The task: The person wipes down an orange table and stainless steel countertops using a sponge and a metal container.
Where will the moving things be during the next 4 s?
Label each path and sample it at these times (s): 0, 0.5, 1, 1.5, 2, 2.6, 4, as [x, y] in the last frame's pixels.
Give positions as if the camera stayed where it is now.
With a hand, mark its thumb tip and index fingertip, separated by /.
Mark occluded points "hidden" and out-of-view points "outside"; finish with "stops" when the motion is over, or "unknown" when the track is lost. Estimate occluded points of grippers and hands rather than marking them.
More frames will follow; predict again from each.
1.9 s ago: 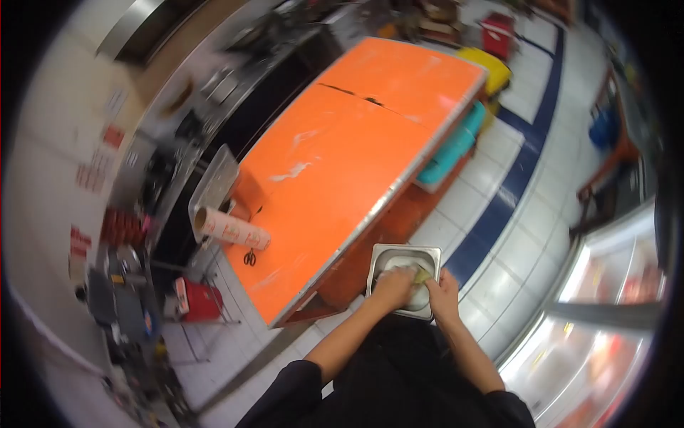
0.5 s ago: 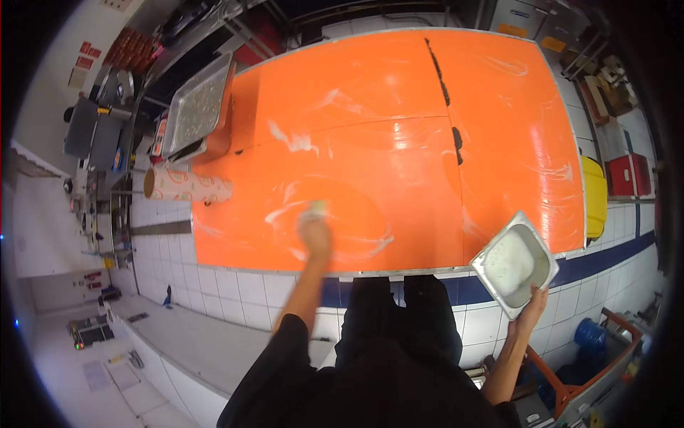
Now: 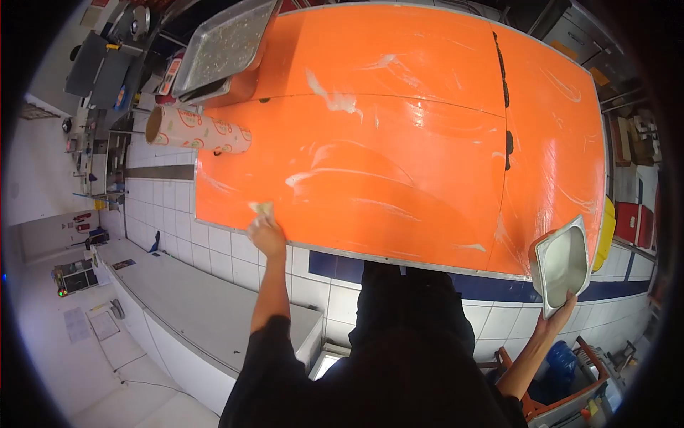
yellow-green sponge: [262, 212] [284, 225] [307, 193] [211, 170] [269, 108] hidden [361, 117]
small square metal container: [560, 265] [538, 232] [506, 226] [478, 223] [468, 229] [469, 252] [484, 266]
left hand: [284, 216]/[280, 216] [290, 234]/[287, 227] [310, 207]/[307, 199] [218, 174]/[219, 173] [273, 119]/[270, 116] [282, 48]/[282, 47] [360, 127]/[366, 118]
right hand: [571, 288]/[569, 280] [553, 259]/[550, 250] [524, 250]/[524, 238] [499, 245]/[505, 234] [487, 254]/[497, 239] [487, 275]/[499, 261] [503, 289]/[514, 275]

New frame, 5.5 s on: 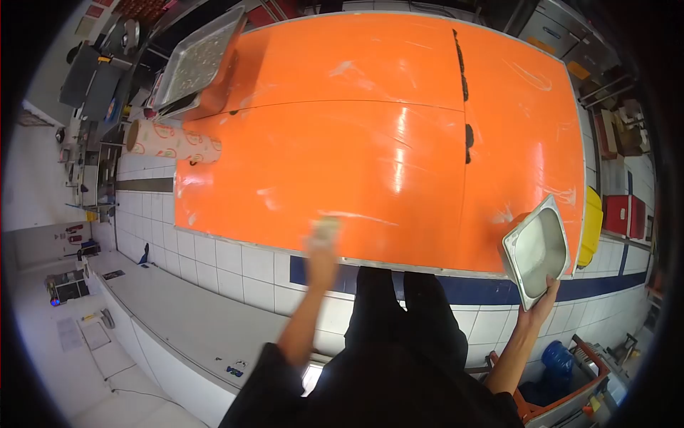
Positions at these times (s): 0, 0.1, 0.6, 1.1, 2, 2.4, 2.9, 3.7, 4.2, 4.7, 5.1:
yellow-green sponge: [327, 227] [244, 221] [498, 237] [397, 97] [538, 117] [556, 106] [308, 78] [280, 215] [249, 239] [168, 229] [133, 243]
small square metal container: [535, 251] [529, 249] [544, 241] [559, 238] [587, 248] [590, 227] [578, 229] [513, 155] [251, 249] [158, 228] [121, 202]
left hand: [331, 240]/[334, 228] [253, 228]/[250, 220] [485, 240]/[490, 234] [403, 108]/[404, 100] [538, 126]/[542, 120] [554, 112]/[555, 107] [316, 79]/[310, 70] [287, 226]/[282, 214] [252, 251]/[249, 233] [168, 237]/[169, 232] [172, 309]/[175, 314]
right hand: [550, 277]/[549, 266] [544, 272]/[545, 261] [559, 267]/[559, 255] [577, 256]/[578, 248] [599, 269]/[600, 262] [604, 245]/[602, 238] [594, 245]/[588, 239] [545, 174]/[542, 153] [255, 252]/[267, 236] [156, 221]/[159, 210] [121, 193]/[121, 190]

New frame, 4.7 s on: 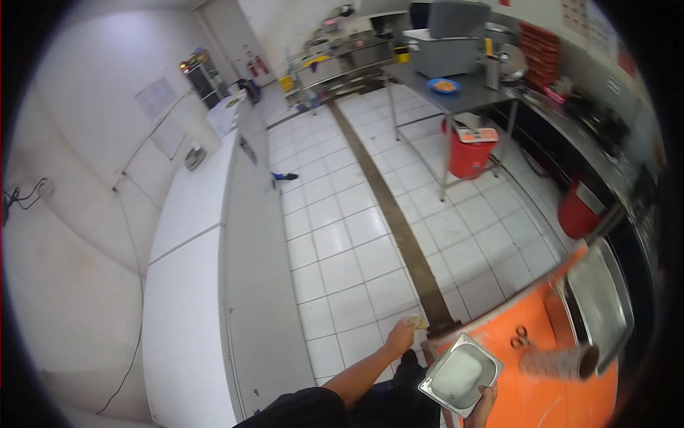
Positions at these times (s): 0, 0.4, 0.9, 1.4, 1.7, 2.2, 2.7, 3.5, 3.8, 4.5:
yellow-green sponge: [417, 322] [349, 238] [293, 168] [343, 95] [355, 85] [367, 66] [359, 59] [348, 61] [353, 61] [382, 64]
small square metal container: [461, 374] [420, 224] [380, 145] [370, 96] [369, 82] [381, 68] [373, 61] [361, 63] [364, 62] [384, 66]
blue bowl of eggs: [444, 86] [444, 86] [444, 86] [444, 86] [444, 86] [444, 86] [440, 86] [397, 69] stops
left hand: [409, 328]/[412, 322] [281, 312]/[274, 315] [296, 167]/[296, 170] [349, 92]/[346, 97] [357, 84]/[355, 88] [370, 67]/[370, 67] [364, 60]/[364, 61] [350, 63]/[350, 63] [355, 62]/[355, 62] [381, 63]/[382, 65]
right hand: [482, 388]/[485, 372] [440, 228]/[440, 221] [390, 147]/[393, 145] [380, 96]/[381, 95] [376, 81]/[378, 81] [421, 85]/[424, 89] [431, 89]/[437, 93] [391, 71]/[397, 73] [397, 67]/[401, 69] [383, 67]/[386, 69]

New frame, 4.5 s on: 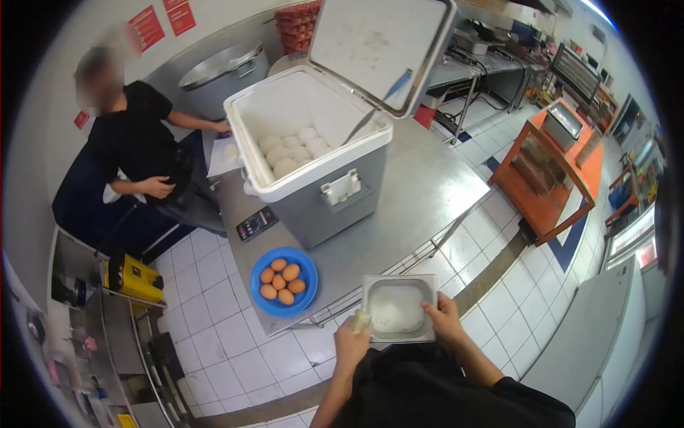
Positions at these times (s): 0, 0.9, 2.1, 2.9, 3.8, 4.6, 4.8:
yellow-green sponge: [361, 321] [422, 220] [350, 267] [460, 226] [483, 220] [474, 218] [475, 217]
small square metal container: [400, 308] [511, 240] [477, 222] [456, 239] [476, 232] [467, 237] [465, 234]
left hand: [370, 322]/[362, 323] [425, 226]/[416, 220] [361, 269]/[345, 270] [464, 235]/[457, 229] [482, 228]/[477, 221] [477, 228]/[472, 222] [474, 222]/[474, 215]
right hand: [423, 305]/[422, 298] [524, 248]/[523, 241] [496, 224]/[491, 219] [477, 235]/[469, 226] [494, 231]/[487, 224] [487, 236]/[482, 229] [485, 229]/[481, 221]

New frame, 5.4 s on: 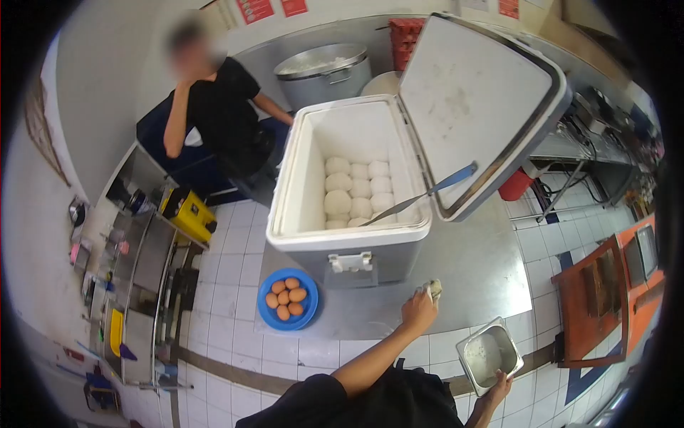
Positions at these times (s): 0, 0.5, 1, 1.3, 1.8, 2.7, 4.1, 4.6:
yellow-green sponge: [433, 289] [460, 246] [472, 246] [457, 288] [481, 255] [499, 284] [406, 268] [466, 171]
small square metal container: [489, 356] [533, 351] [574, 306] [573, 265] [551, 175] [529, 134] stops
steel knife holder with utensils: hidden [460, 159] [460, 159] [460, 159] [460, 159] [460, 159] [485, 106] [475, 106]
left hand: [438, 298]/[428, 284] [470, 256]/[462, 245] [481, 259]/[471, 259] [464, 294]/[454, 281] [491, 263]/[483, 257] [501, 279]/[491, 281] [414, 262]/[407, 268] [474, 177]/[464, 170]
right hand: [500, 372]/[505, 363] [540, 366]/[545, 360] [585, 313]/[585, 308] [585, 267]/[584, 261] [563, 172]/[560, 171] [517, 150]/[510, 131] [486, 102]/[494, 89] [475, 101]/[484, 88]

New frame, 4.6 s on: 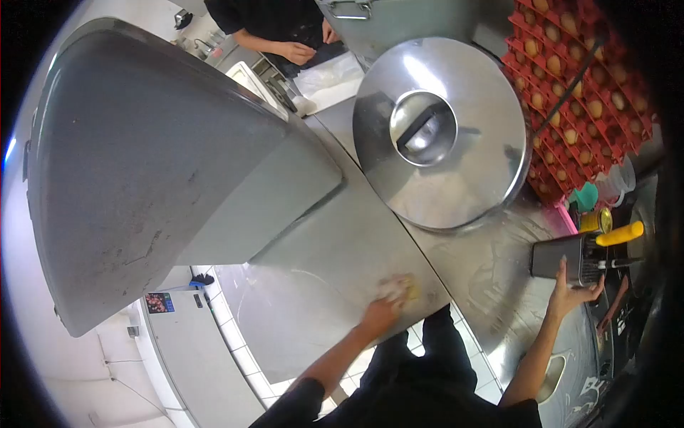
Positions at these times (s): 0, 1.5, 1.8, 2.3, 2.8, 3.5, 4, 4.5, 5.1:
yellow-green sponge: [403, 288] [270, 364] [422, 315] [286, 314] [535, 413] [564, 325] [531, 417] outside outside
small square metal container: [548, 379] [536, 383] [527, 394] [527, 424] outside outside outside outside outside
left hand: [399, 303]/[401, 283] [281, 358]/[276, 348] [417, 330]/[423, 313] [297, 314]/[289, 308] [527, 414]/[541, 409] [555, 339]/[555, 332] [521, 421]/[532, 418] outside outside
right hand: [565, 261]/[601, 273] [534, 399]/[536, 396] [527, 409]/[528, 402] outside outside outside outside outside outside

